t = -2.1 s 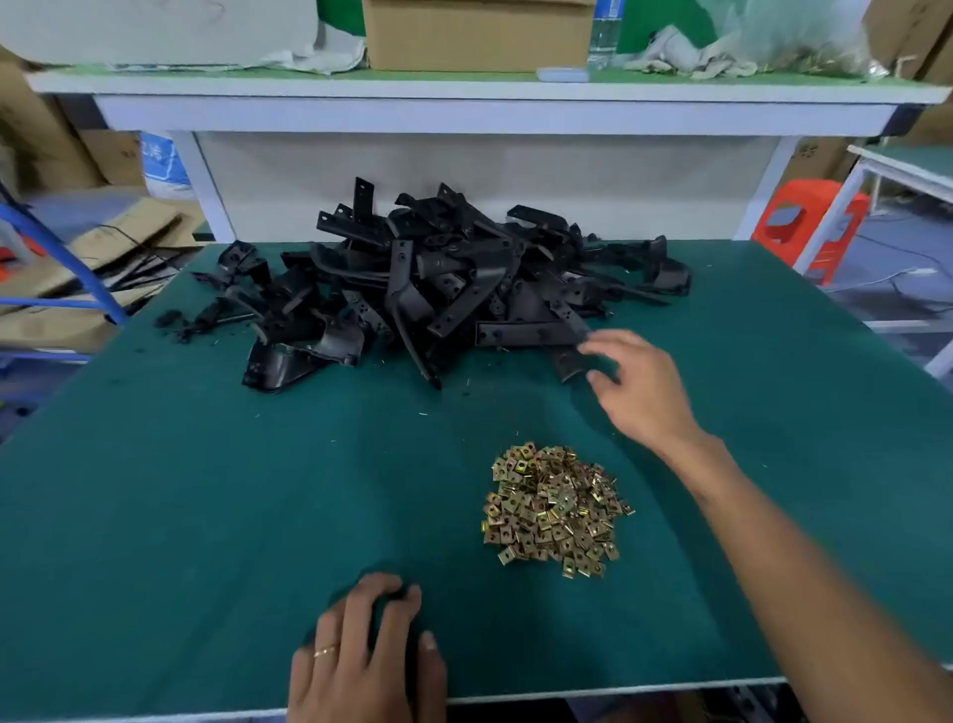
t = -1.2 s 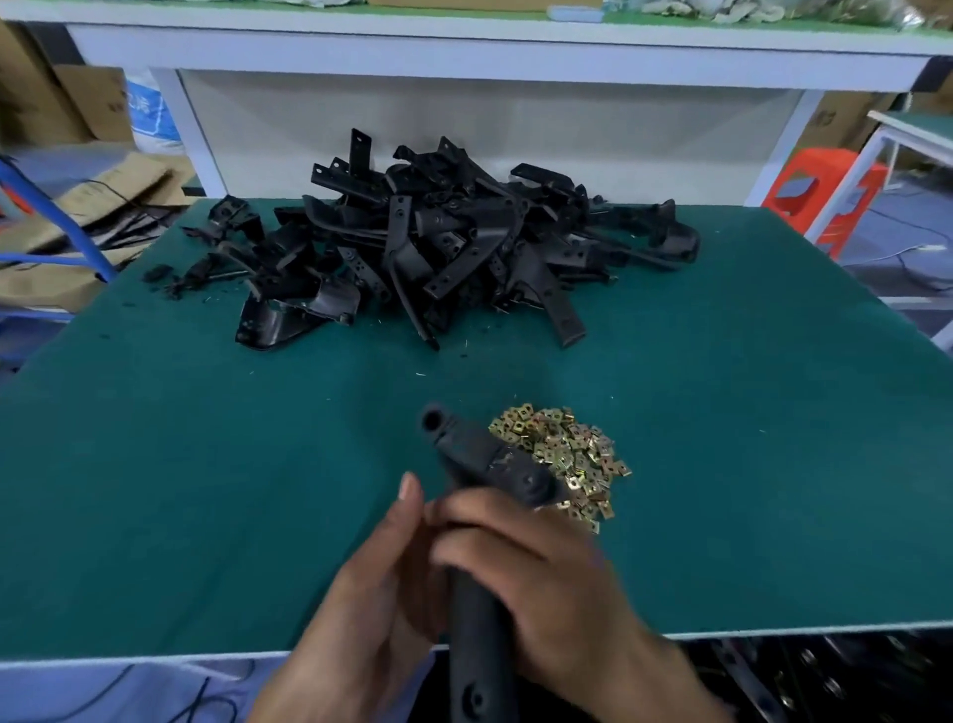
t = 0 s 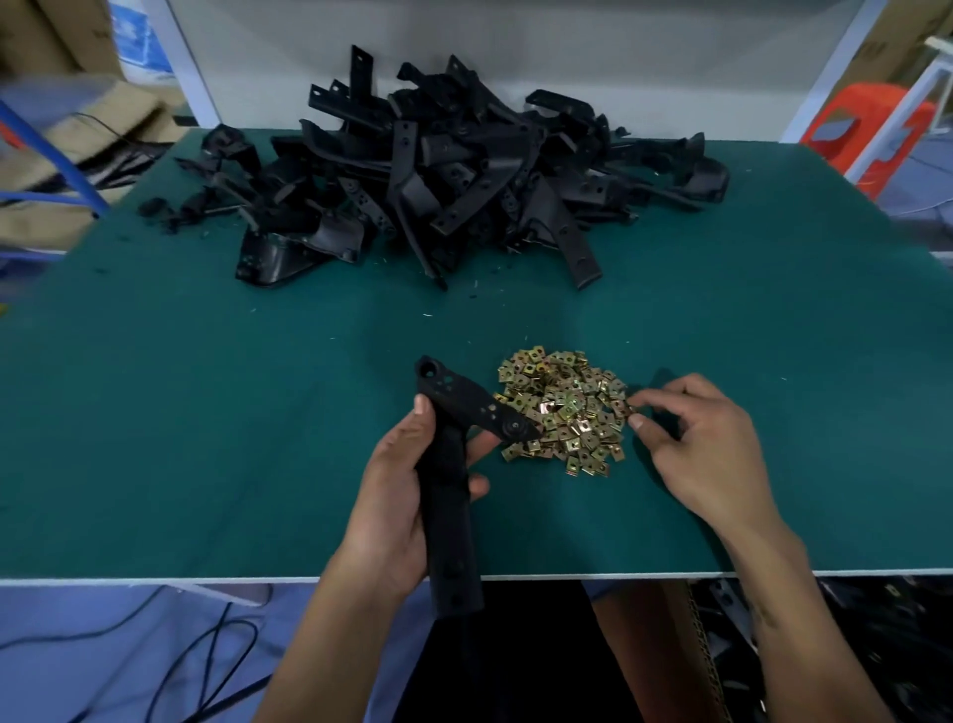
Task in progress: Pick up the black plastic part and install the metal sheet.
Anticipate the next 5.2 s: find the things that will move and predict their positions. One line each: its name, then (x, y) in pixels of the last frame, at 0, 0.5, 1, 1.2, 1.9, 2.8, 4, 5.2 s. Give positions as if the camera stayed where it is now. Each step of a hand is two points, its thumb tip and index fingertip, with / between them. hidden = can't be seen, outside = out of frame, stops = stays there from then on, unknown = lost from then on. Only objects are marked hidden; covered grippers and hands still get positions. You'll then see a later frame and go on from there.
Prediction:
black plastic bracket: (447, 477) (450, 481) (449, 482) (447, 481) (437, 489) (441, 491) (426, 454) (470, 304)
small brass metal clip: hidden (601, 426) (539, 410) (527, 418) (512, 425) (523, 440) (483, 400) (526, 276)
left hand: (437, 398)/(470, 397) (480, 425)/(468, 447) (479, 430)/(470, 453) (477, 432)/(476, 450) (465, 432)/(474, 449) (482, 441)/(489, 449) (442, 395)/(448, 417) (492, 268)/(481, 279)
right hand: (630, 418)/(627, 403) (600, 420)/(604, 414) (536, 421)/(549, 397) (529, 425)/(533, 402) (521, 436)/(518, 413) (532, 417)/(527, 398) (538, 394)/(502, 381) (567, 357)/(565, 344)

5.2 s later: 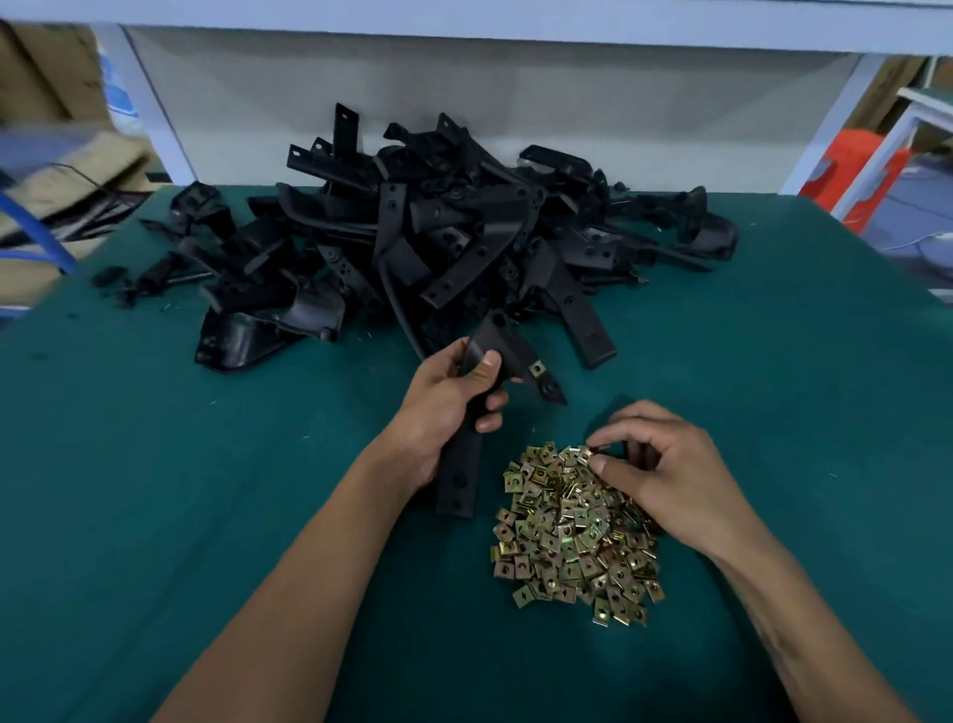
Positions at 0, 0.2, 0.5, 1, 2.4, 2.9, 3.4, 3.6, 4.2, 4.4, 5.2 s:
black plastic bracket: (474, 405) (465, 413) (472, 405) (475, 418) (485, 421) (485, 422) (487, 421) (488, 423) (488, 424) (488, 422) (478, 419)
small brass metal clip: (538, 368) (528, 375) (538, 371) (542, 383) (556, 396) (559, 397) (559, 397) (560, 399) (562, 402) (564, 400) (547, 390)
small brass metal clip: hidden hidden (599, 459) (597, 410) (553, 344) (549, 344) (550, 346) (551, 348) (547, 354) (549, 354) (521, 350)
left hand: (498, 358)/(485, 372) (493, 365)/(478, 382) (499, 357)/(500, 358) (501, 369)/(510, 372) (523, 369)/(533, 371) (524, 370)/(534, 375) (525, 371)/(532, 375) (525, 372)/(534, 377) (532, 371)/(533, 381) (533, 370)/(536, 377) (514, 365)/(518, 376)
right hand: (588, 462)/(585, 447) (596, 465)/(601, 468) (589, 462)/(580, 425) (592, 417)/(596, 408) (553, 348)/(541, 324) (553, 345)/(558, 329) (552, 345)/(559, 341) (550, 348)/(558, 350) (551, 349)/(555, 363) (549, 351)/(563, 367) (570, 327)/(528, 347)

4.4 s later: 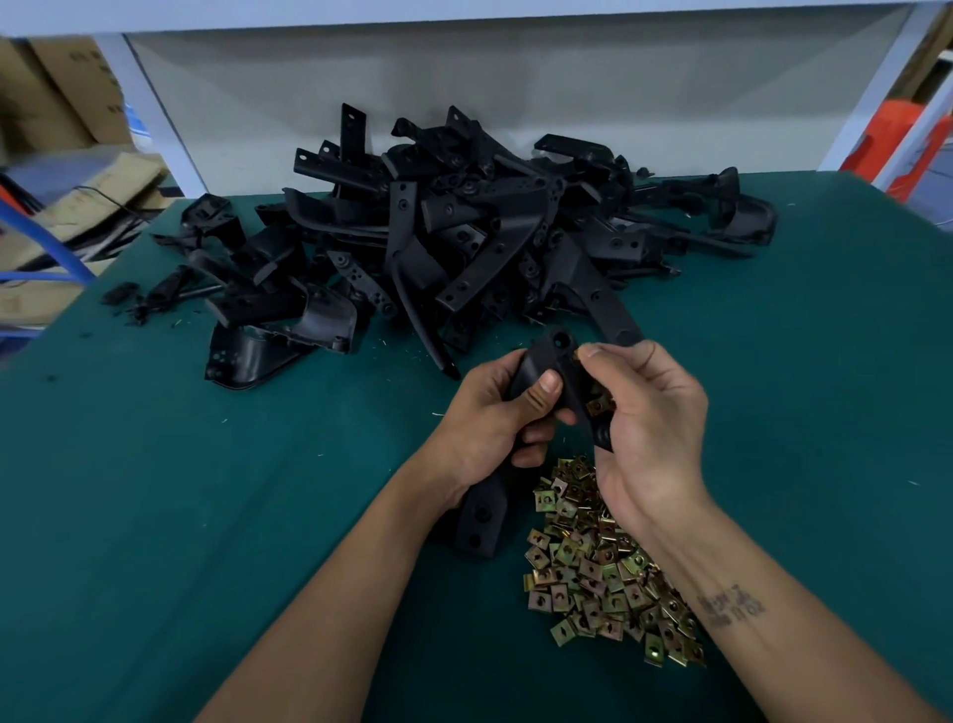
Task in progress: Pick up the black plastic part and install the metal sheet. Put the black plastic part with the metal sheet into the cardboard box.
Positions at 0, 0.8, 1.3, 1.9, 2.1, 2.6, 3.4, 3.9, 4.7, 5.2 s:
black plastic bracket: (514, 432) (502, 429) (530, 270) outside outside hidden hidden hidden hidden hidden
black plastic bracket: (581, 280) (581, 280) (581, 280) (581, 280) (581, 280) (581, 280) (620, 292) (416, 325) (523, 397) (526, 400)
small brass metal clip: (597, 405) (578, 395) (568, 202) outside outside hidden hidden hidden hidden hidden
small brass metal clip: (579, 355) (547, 351) (493, 184) outside outside hidden hidden hidden hidden hidden
small brass metal clip: hidden hidden hidden hidden hidden hidden hidden hidden (579, 438) (640, 359)
left hand: (562, 373)/(565, 381) (540, 368)/(545, 380) (483, 208)/(540, 229) outside outside (905, 513)/outside (540, 374)/(541, 363) (421, 326)/(440, 371) (543, 399)/(507, 407) (546, 400)/(516, 403)
right hand: (579, 351)/(597, 369) (603, 324)/(555, 349) (530, 349)/(542, 382) outside outside outside (630, 359)/(619, 392) (595, 404)/(580, 390) (583, 436)/(580, 434) (634, 372)/(628, 347)

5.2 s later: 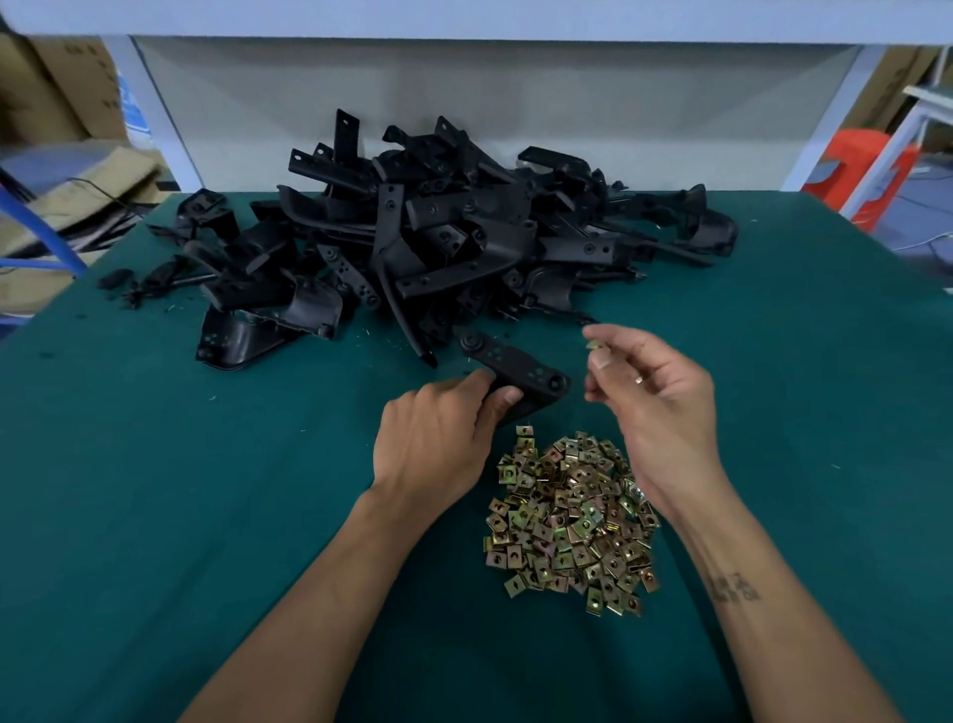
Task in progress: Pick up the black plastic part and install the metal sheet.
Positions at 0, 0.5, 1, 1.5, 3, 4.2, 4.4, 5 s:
black plastic bracket: (500, 388) (511, 392) (514, 392) (509, 393) (505, 387) (528, 402) stops
small brass metal clip: (597, 346) (562, 368) (566, 371) (556, 376) (543, 381) (569, 414) stops
small brass metal clip: hidden hidden hidden hidden hidden (588, 355) (568, 371) (582, 356)
left hand: (513, 380)/(489, 387) (526, 389)/(504, 387) (527, 390)/(504, 390) (523, 390)/(499, 391) (512, 388)/(488, 390) (539, 405)/(522, 393) stops
right hand: (592, 358)/(586, 335) (562, 374)/(564, 364) (566, 373)/(568, 350) (559, 372)/(565, 365) (590, 356)/(610, 331) (588, 357)/(581, 347) (566, 369)/(568, 378) (579, 367)/(570, 347)

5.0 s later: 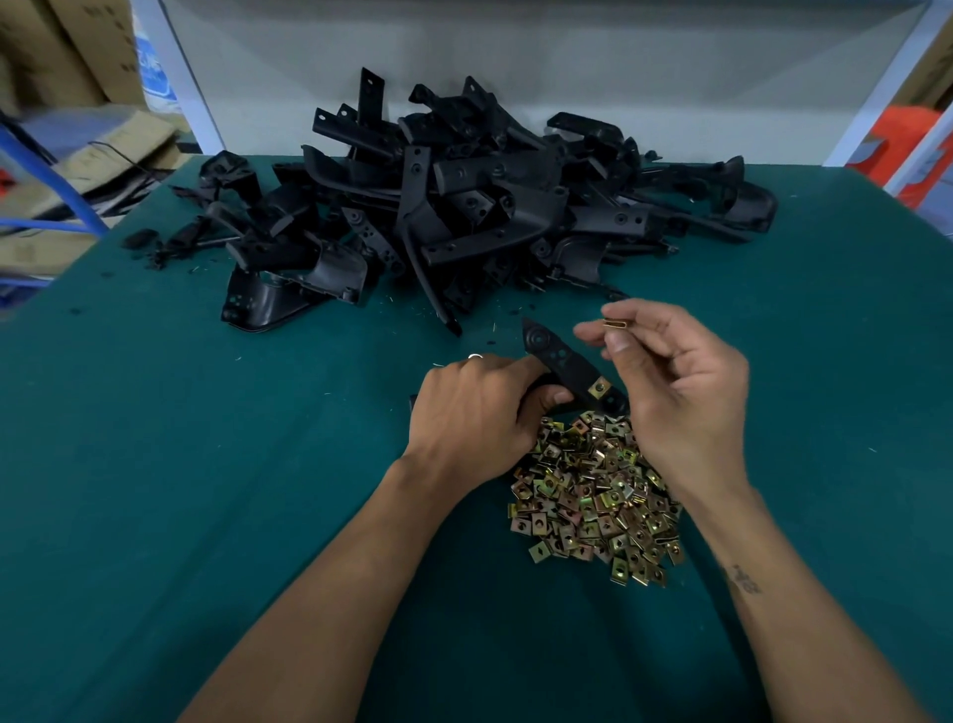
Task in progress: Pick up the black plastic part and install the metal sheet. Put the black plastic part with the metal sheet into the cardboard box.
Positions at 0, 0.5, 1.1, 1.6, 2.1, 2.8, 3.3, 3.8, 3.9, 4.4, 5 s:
black plastic bracket: (557, 373) (557, 372) (558, 372) (535, 348) (600, 293) outside outside hidden hidden hidden hidden
black plastic bracket: (506, 234) (506, 234) (506, 234) (506, 234) (506, 234) (506, 234) (506, 234) (506, 234) (506, 234) (486, 234) (491, 292)
small brass metal clip: (599, 388) (599, 390) (585, 367) (573, 346) (635, 284) outside hidden hidden hidden hidden hidden
small brass metal clip: (615, 323) (589, 336) (575, 348) (526, 321) (567, 279) outside hidden hidden hidden hidden hidden
left hand: (567, 376)/(545, 370) (571, 379)/(542, 372) (566, 378)/(541, 377) (539, 348)/(520, 349) (603, 313)/(596, 339) outside unknown
right hand: (611, 335)/(603, 314) (575, 343)/(587, 318) (577, 344)/(581, 334) (600, 331)/(577, 304) (617, 353)/(616, 352) outside unknown

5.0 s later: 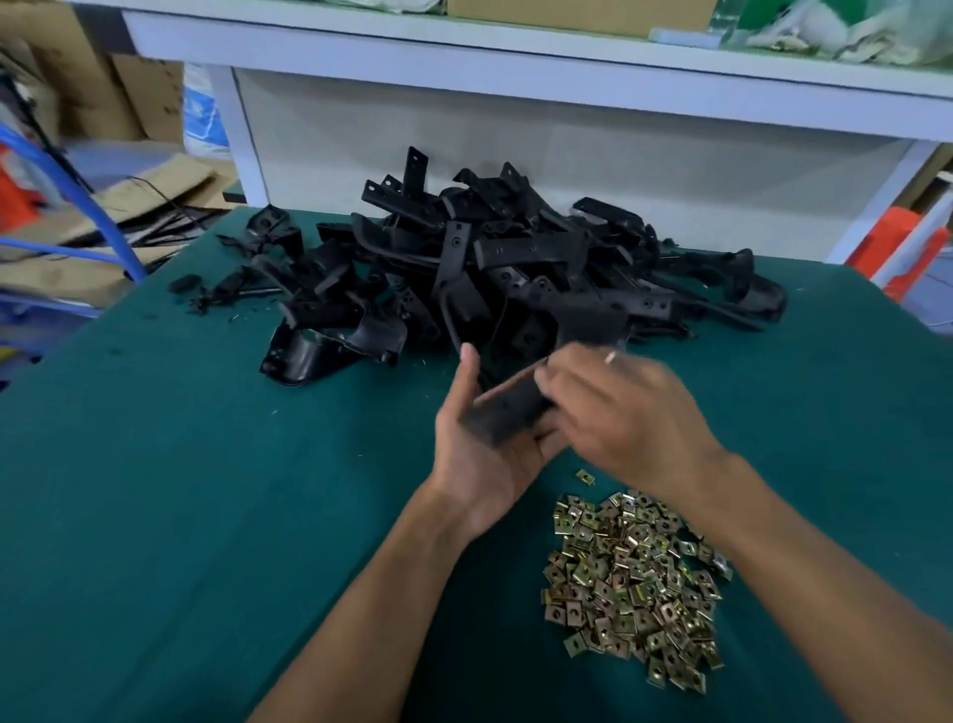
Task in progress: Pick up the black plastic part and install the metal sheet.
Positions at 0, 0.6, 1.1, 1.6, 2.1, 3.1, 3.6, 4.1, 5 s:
black plastic bracket: (543, 380) (512, 464) (512, 472) (530, 494) (539, 486) (538, 429) (563, 444) stops
small brass metal clip: (585, 477) (585, 477) (596, 468) (635, 413) (644, 411) (592, 425) (610, 427) (613, 430) (610, 435)
left hand: (483, 345)/(569, 368) (547, 417)/(567, 410) (551, 429)/(563, 410) (582, 457)/(603, 430) (583, 440)/(580, 463) (570, 430)/(517, 440) (590, 451)/(536, 448) (589, 448)/(538, 450) (587, 445)/(538, 458)
right hand: (551, 384)/(560, 387) (588, 478)/(582, 444) (594, 472)/(601, 468) (639, 418)/(632, 403) (642, 411)/(628, 413) (604, 434)/(593, 427) (607, 428)/(622, 419) (611, 429)/(623, 426) (616, 417)/(620, 448)

